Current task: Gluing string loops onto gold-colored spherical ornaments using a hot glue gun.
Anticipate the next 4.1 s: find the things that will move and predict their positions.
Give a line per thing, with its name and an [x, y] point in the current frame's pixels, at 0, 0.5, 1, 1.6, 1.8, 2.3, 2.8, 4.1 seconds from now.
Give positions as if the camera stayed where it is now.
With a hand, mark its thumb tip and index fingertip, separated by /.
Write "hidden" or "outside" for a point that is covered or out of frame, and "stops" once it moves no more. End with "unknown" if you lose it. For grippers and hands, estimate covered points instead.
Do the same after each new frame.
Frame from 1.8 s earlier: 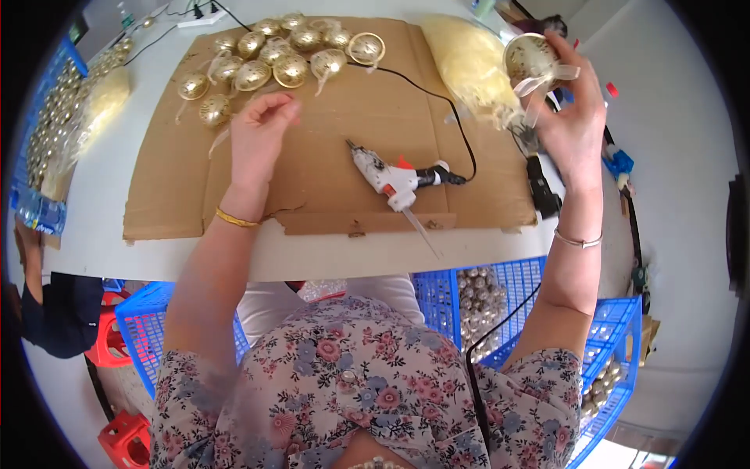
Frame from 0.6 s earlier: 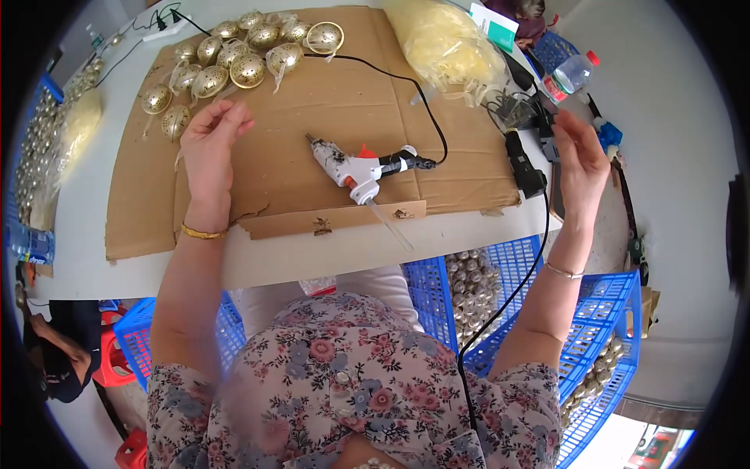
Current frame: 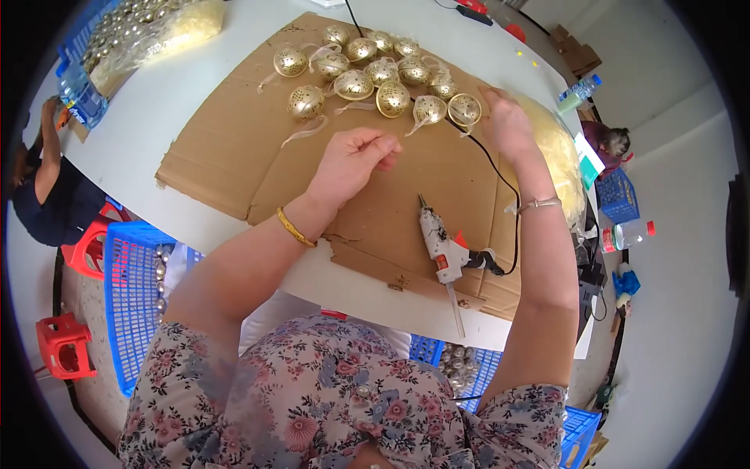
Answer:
gold perforated ornament with loop: [464, 110] [477, 104] [421, 156] [414, 166] [417, 177] [409, 171] [407, 170] [421, 189]
left hand: [392, 141]/[397, 146] [398, 146]/[401, 136] [427, 189]/[428, 133] [413, 189]/[421, 138] [416, 199]/[427, 150] [397, 164]/[420, 139] [410, 185]/[421, 121] [412, 172]/[430, 152]
right hand: [491, 117]/[483, 92] [476, 118]/[488, 94] [418, 160]/[435, 148] [437, 158]/[435, 144] [437, 159]/[434, 153] [440, 159]/[432, 146] [454, 170]/[444, 158] [485, 150]/[471, 132]

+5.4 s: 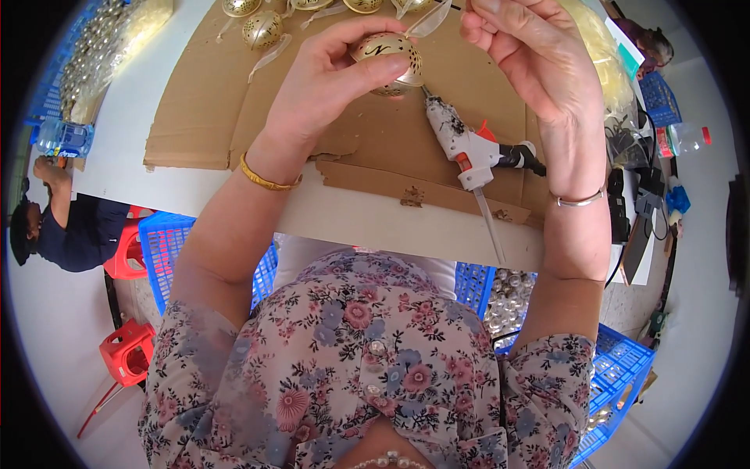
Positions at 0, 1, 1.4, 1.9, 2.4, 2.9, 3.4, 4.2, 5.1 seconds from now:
gold perforated ornament with loop: [388, 63] [394, 75] [396, 81] [411, 96] [416, 80] [431, 85] [372, 42] [399, 65] [398, 64]
white hot glue gun: [465, 145] [465, 145] [465, 145] [465, 145] [465, 145] [465, 145] [465, 145] [517, 69] [500, 80]
left hand: [402, 63]/[405, 31] [407, 79]/[415, 45] [399, 76]/[417, 48] [413, 108]/[431, 55] [417, 120]/[436, 40] [432, 116]/[454, 42] [365, 46]/[370, 17] [399, 80]/[409, 36] [397, 84]/[408, 35]
right hand: outside [495, 2]/outside [495, 7]/outside [450, 31]/[442, 30] [435, 30]/[422, 33] [436, 35]/[415, 32] [512, 156]/[485, 104] [554, 142]/[491, 74] [535, 139]/[493, 86]

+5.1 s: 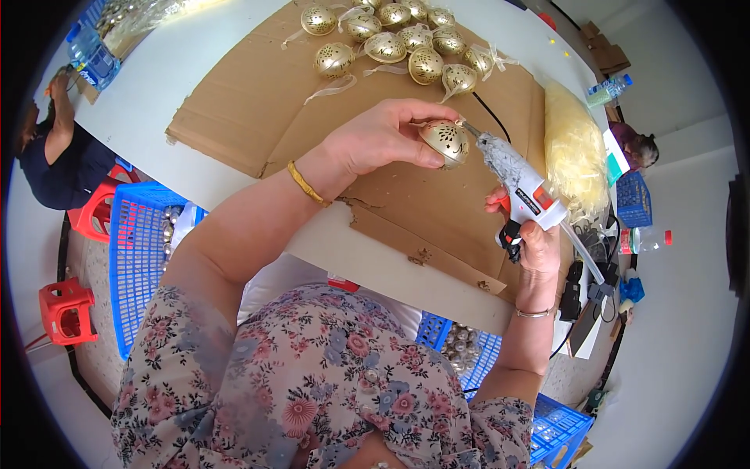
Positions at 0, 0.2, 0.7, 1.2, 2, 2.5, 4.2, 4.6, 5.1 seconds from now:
gold perforated ornament with loop: [444, 143] [444, 143] [444, 140] [442, 140] [440, 139] [430, 117] [426, 114] [434, 120] [441, 137]
white hot glue gun: [520, 184] [520, 184] [521, 183] [523, 183] [522, 182] [497, 199] [460, 207] stops
sheer cream ribbon bow: hidden hidden hidden hidden hidden hidden [576, 210] [528, 162] [479, 135]
left hand: [441, 160]/[457, 120] [442, 161]/[456, 119] [443, 161]/[458, 118] [443, 163]/[458, 120] [440, 165]/[457, 121] [432, 141]/[439, 101] [425, 132]/[432, 92] [436, 138]/[443, 98] [438, 159]/[457, 117]
right hand: [532, 232]/[505, 181] [530, 230]/[504, 182] [530, 227]/[507, 183] [532, 226]/[513, 184] [529, 220]/[514, 189] [489, 240]/[497, 201] [594, 193]/[591, 184] [536, 154]/[533, 145] [485, 134]/[483, 124]

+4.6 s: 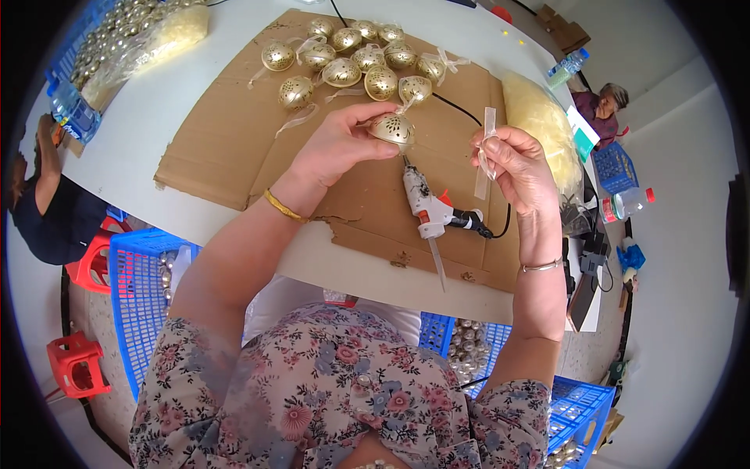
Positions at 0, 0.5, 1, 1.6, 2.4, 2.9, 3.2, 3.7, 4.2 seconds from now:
gold perforated ornament with loop: [391, 131] [399, 146] [400, 153] [402, 149] [400, 145] [400, 142] [401, 136] [405, 140] [409, 143]
sheer cream ribbon bow: [484, 152] [433, 137] [416, 140] [410, 132] [413, 129] [411, 127] [413, 121] [420, 125] [430, 131]
left hand: [395, 148]/[397, 110] [400, 167]/[412, 124] [406, 173]/[418, 129] [403, 172]/[411, 129] [401, 170]/[411, 126] [400, 168]/[410, 124] [402, 162]/[409, 114] [410, 165]/[412, 110] [410, 164]/[417, 109]
right hand: [490, 143]/[486, 135] [438, 135]/[435, 126] [428, 135]/[425, 124] [432, 126]/[434, 116] [437, 130]/[442, 123] [431, 127]/[439, 121] [442, 125]/[446, 117] [434, 139]/[429, 116] [442, 144]/[433, 102]

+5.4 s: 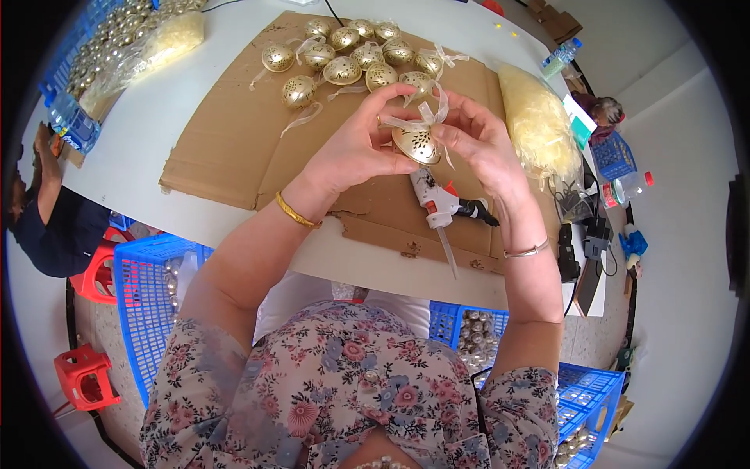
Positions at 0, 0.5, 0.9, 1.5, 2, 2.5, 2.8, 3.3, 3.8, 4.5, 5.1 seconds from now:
gold perforated ornament with loop: [417, 141] [419, 129] [599, 172] hidden hidden hidden hidden hidden hidden hidden hidden
gold ornament with ribbon bow: [429, 63] [429, 63] [429, 63] [429, 63] [429, 63] [429, 63] [429, 63] [429, 63] [429, 63] [443, 68] [547, 158]
sheer cream ribbon bow: [425, 124] [428, 114] [622, 172] hidden hidden hidden hidden hidden hidden hidden hidden
left hand: [416, 170]/[414, 92] [418, 158]/[404, 77] [405, 149]/[396, 90] [377, 120]/[375, 92] [380, 127]/[382, 95] [410, 145]/[420, 135] [410, 145]/[419, 139] [405, 138]/[405, 134] [375, 114]/[375, 119] [386, 118]/[391, 116] [392, 116]/[394, 105]
right hand: [436, 130]/[436, 97] [418, 147]/[426, 102] [587, 180]/[616, 149] [549, 362]/[556, 370] [635, 288]/[621, 297] [431, 155]/[450, 149] [426, 149]/[449, 144] [431, 138]/[447, 131] [437, 70]/[444, 35] [445, 87]/[454, 24] [537, 179]/[573, 127]

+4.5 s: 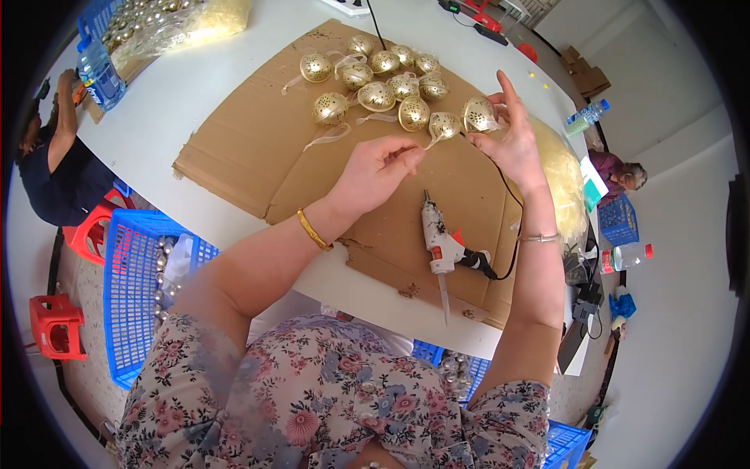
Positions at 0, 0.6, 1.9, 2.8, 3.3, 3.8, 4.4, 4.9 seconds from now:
gold ornament with ribbon bow: [479, 116] [559, 226] [440, 177] [426, 183] [428, 189] [433, 203] [429, 207] [429, 211]
left hand: [415, 156]/[420, 153] [422, 156]/[425, 143] [434, 179]/[448, 158] [412, 148]/[437, 171] [422, 155]/[442, 161] [439, 174]/[448, 174] [435, 171]/[447, 191] [432, 174]/[444, 198]
right hand: [477, 135]/[500, 75] [545, 242]/[590, 202] [467, 197]/[479, 181] [490, 184]/[484, 175] [461, 206]/[463, 182] [457, 233]/[461, 201] [453, 224]/[460, 203] [490, 204]/[486, 195]

